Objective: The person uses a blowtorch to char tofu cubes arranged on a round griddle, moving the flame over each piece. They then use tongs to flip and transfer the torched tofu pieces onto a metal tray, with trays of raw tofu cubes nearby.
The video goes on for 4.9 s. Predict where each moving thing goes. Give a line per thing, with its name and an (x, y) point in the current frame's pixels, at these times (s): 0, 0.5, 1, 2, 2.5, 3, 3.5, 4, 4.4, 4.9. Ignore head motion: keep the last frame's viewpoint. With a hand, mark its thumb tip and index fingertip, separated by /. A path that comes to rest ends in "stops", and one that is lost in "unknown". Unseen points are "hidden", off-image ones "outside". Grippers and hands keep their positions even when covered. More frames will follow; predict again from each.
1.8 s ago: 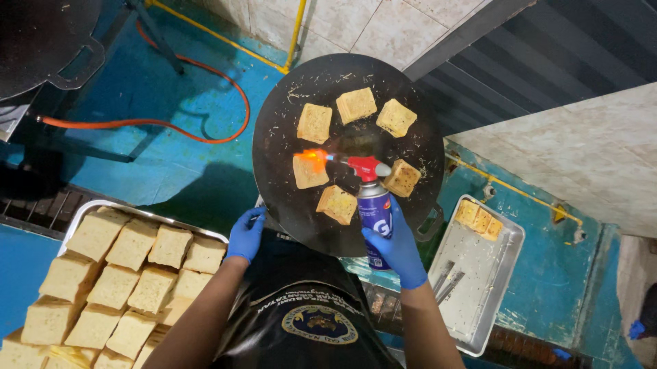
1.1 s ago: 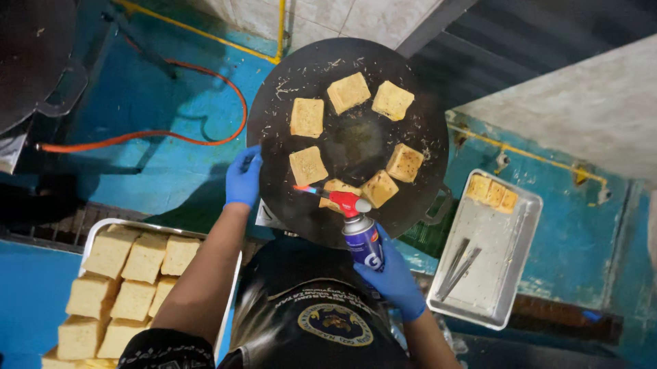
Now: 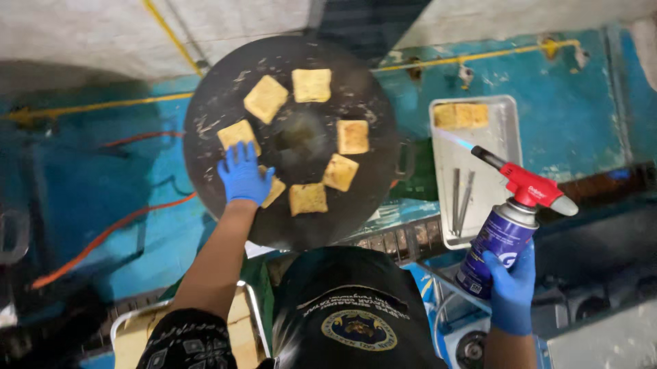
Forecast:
blowtorch with red head and blue canister: (510, 228) (502, 262) (527, 333) outside outside outside outside stops
metal tongs: (462, 203) (462, 203) (462, 203) (462, 203) (462, 203) (462, 203) (462, 203) (462, 203) (464, 194) (425, 206)
left hand: (274, 168)/(248, 135) (433, 258)/(437, 234) (521, 354)/(520, 324) outside/(550, 366) (377, 308)/(364, 299) (396, 308)/(387, 303) (308, 308)/(303, 300) (299, 340)/(290, 338) (347, 325)/(338, 322) (329, 301)/(323, 298)
right hand: (486, 255)/(514, 226) (473, 280)/(497, 263) (562, 367)/(572, 361) outside outside unknown

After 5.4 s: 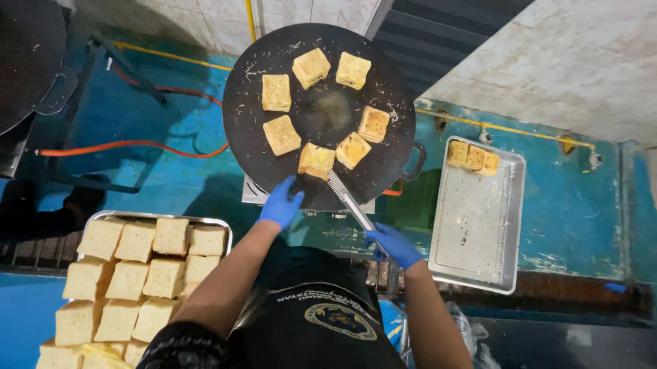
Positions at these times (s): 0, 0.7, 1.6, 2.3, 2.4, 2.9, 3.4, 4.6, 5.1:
metal tongs: (355, 210) (340, 198) (439, 233) (492, 187) (487, 188) (492, 211) (488, 197) (494, 209) (494, 198)
browned tofu cube with ragged edge: (316, 161) (317, 154) (453, 189) (529, 164) (528, 164) (527, 167) (521, 165) (507, 168) (507, 168)
left hand: (308, 188)/(297, 168) (314, 151)/(307, 147) (377, 197)/(377, 189) (407, 204)/(402, 196) (411, 202)/(406, 195) (425, 203)/(421, 195) (421, 204)/(417, 195) (422, 211)/(419, 202) (420, 212)/(416, 203)
right hand: (360, 228)/(356, 224) (337, 203)/(334, 208) (454, 240)/(442, 245) (520, 167)/(506, 169) (513, 170)/(498, 173) (515, 195)/(498, 202) (513, 183)/(497, 188) (510, 193)/(503, 199) (510, 185)/(516, 192)

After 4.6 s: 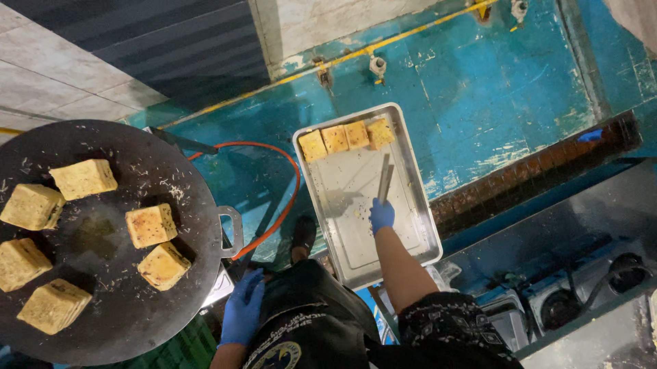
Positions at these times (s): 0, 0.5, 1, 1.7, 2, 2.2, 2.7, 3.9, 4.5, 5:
metal tongs: (384, 184) (379, 174) (379, 186) (237, 288) (207, 296) (194, 301) (239, 290) (334, 221) (328, 210) (277, 232)
golden tofu cube: (163, 266) (163, 266) (163, 266) (170, 262) (180, 254) (176, 253) (217, 243) (324, 179) (320, 172) (320, 172)
left hand: (263, 285)/(261, 269) (262, 287)/(260, 272) (264, 284)/(261, 268) (138, 285)/(125, 274) (141, 268)/(129, 252) (136, 272)/(123, 255) (181, 268)/(177, 255) (274, 275)/(265, 251) (273, 270)/(263, 250) (215, 266)/(210, 254)
right hand: (371, 185)/(374, 187) (366, 177)/(384, 173) (369, 197)/(371, 196) (258, 308)/(263, 297) (221, 320)/(230, 308) (202, 324)/(208, 309) (247, 316)/(250, 296) (328, 227)/(327, 227) (322, 218)/(321, 220) (287, 258)/(286, 251)

